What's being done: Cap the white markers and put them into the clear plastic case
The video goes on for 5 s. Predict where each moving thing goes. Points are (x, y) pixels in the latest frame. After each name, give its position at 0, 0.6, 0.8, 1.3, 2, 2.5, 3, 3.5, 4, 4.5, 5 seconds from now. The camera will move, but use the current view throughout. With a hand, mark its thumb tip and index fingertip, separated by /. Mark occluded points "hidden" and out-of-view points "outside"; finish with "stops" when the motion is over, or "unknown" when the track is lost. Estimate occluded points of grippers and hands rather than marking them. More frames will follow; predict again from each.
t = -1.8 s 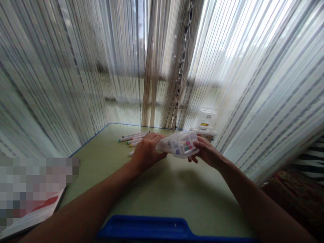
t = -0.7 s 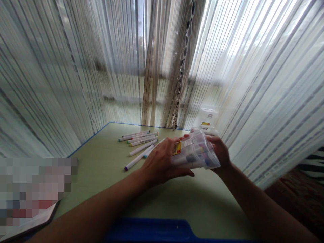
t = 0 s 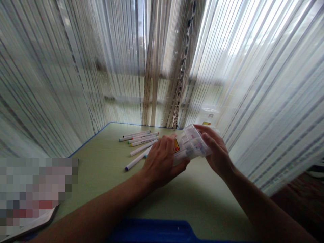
clear plastic marker case with yellow label: (184, 146) (184, 149) (186, 153) (183, 178) (185, 166) (186, 167) (187, 167) (190, 168) (191, 169) (196, 171) (196, 171)
left hand: (188, 160)/(179, 138) (192, 163)/(179, 139) (198, 172)/(183, 136) (192, 173)/(186, 134) (192, 168)/(181, 133) (192, 169)/(182, 133) (193, 171)/(183, 135) (192, 151)/(184, 139) (192, 154)/(190, 141) (196, 161)/(194, 146) (195, 164)/(194, 148)
right hand: (203, 134)/(194, 128) (192, 149)/(193, 126) (195, 149)/(191, 129) (197, 153)/(189, 140) (191, 159)/(189, 133) (190, 159)/(192, 132) (197, 149)/(191, 136) (195, 152)/(192, 140) (195, 154)/(193, 141) (199, 158)/(196, 147) (202, 162)/(198, 148)

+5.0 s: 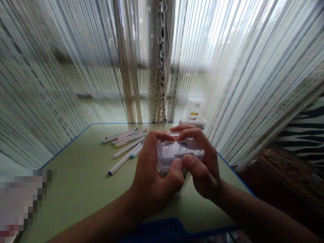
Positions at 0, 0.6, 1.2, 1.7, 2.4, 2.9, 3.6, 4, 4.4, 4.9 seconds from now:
left hand: (177, 161)/(174, 143) (175, 163)/(175, 143) (175, 162)/(174, 142) (173, 150)/(169, 134) (181, 157)/(170, 135) (175, 151)/(168, 135) (174, 161)/(170, 135) (174, 162)/(168, 136) (176, 156)/(170, 138) (178, 160)/(174, 142)
right hand: (183, 157)/(178, 143) (184, 168)/(179, 143) (181, 159)/(177, 141) (181, 150)/(178, 134) (176, 152)/(178, 136) (181, 152)/(177, 136) (174, 159)/(177, 136) (176, 160)/(178, 137) (181, 156)/(179, 139) (184, 156)/(180, 143)

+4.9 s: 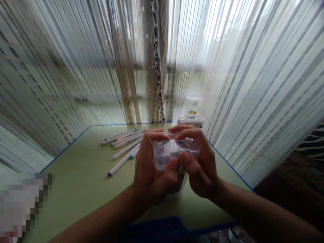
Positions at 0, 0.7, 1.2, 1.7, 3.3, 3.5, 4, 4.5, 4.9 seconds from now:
clear plastic marker case with yellow label: (175, 168) (174, 166) (174, 169) (171, 157) (161, 139) (161, 140) (161, 138) (159, 137) (160, 136)
left hand: (175, 159)/(170, 141) (167, 161)/(174, 141) (166, 162)/(174, 141) (165, 156)/(156, 128) (151, 138)/(158, 136) (151, 139)/(159, 137) (151, 139)/(158, 137) (151, 136)/(157, 135) (149, 134)/(155, 131)
right hand: (180, 155)/(176, 143) (194, 149)/(177, 143) (193, 149)/(176, 144) (184, 149)/(180, 122) (168, 141)/(161, 138) (168, 141)/(161, 138) (170, 140)/(161, 138) (168, 138)/(161, 134) (166, 141)/(159, 132)

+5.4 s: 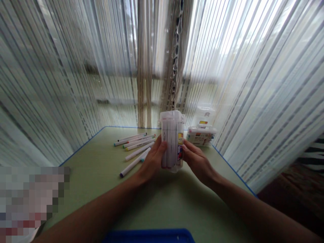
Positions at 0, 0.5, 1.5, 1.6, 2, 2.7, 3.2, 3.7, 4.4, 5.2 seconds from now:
clear plastic marker case with yellow label: (172, 141) (171, 141) (173, 139) (173, 139) (175, 139) (178, 142) (177, 140) (175, 137) (176, 139) (176, 143)
left hand: (165, 141)/(169, 135) (171, 144)/(172, 139) (172, 144)/(167, 138) (174, 145)/(166, 138) (174, 146)/(169, 138) (179, 149)/(176, 141) (177, 149)/(170, 139) (173, 145)/(166, 136) (175, 147)/(171, 139) (179, 155)/(173, 141)
right hand: (181, 146)/(173, 138) (175, 155)/(175, 135) (176, 153)/(174, 138) (173, 160)/(174, 138) (175, 158)/(175, 140) (187, 161)/(179, 144) (184, 154)/(179, 138) (182, 147)/(180, 133) (172, 160)/(176, 138) (176, 158)/(174, 139)

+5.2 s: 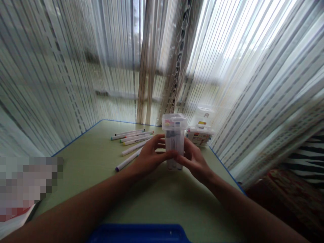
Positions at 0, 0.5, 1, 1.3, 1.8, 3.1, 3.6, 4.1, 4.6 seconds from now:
clear plastic marker case with yellow label: (175, 141) (169, 138) (176, 143) (179, 149) (179, 153) (178, 140) (178, 145) (175, 140) (178, 141)
left hand: (178, 153)/(172, 139) (177, 154)/(163, 141) (174, 158)/(168, 141) (175, 160)/(168, 142) (175, 159)/(173, 144) (173, 151)/(172, 136) (171, 153)/(175, 138) (169, 149)/(173, 133) (173, 152)/(175, 136)
right hand: (174, 156)/(173, 137) (166, 162)/(171, 142) (172, 159)/(172, 145) (172, 161)/(175, 147) (172, 161)/(174, 144) (198, 136)/(197, 126) (197, 147)/(194, 140) (197, 149)/(192, 144) (202, 146)/(193, 133)

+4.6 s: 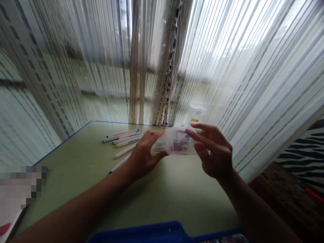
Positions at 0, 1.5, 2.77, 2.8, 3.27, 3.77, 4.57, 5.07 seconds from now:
clear plastic marker case with yellow label: (173, 141) (180, 122) (189, 90) (189, 91) (185, 109) (183, 114) (182, 117) (186, 114)
left hand: (168, 152)/(169, 135) (178, 114)/(176, 122) (194, 79)/(185, 73) (193, 81)/(185, 74) (187, 104)/(183, 99) (184, 111)/(182, 106) (184, 115)/(181, 104) (188, 109)/(183, 103)
right hand: (196, 144)/(187, 132) (189, 109)/(181, 118) (196, 80)/(192, 71) (196, 82)/(192, 73) (191, 104)/(190, 98) (190, 112)/(187, 105) (189, 114)/(184, 106) (196, 104)/(189, 93)

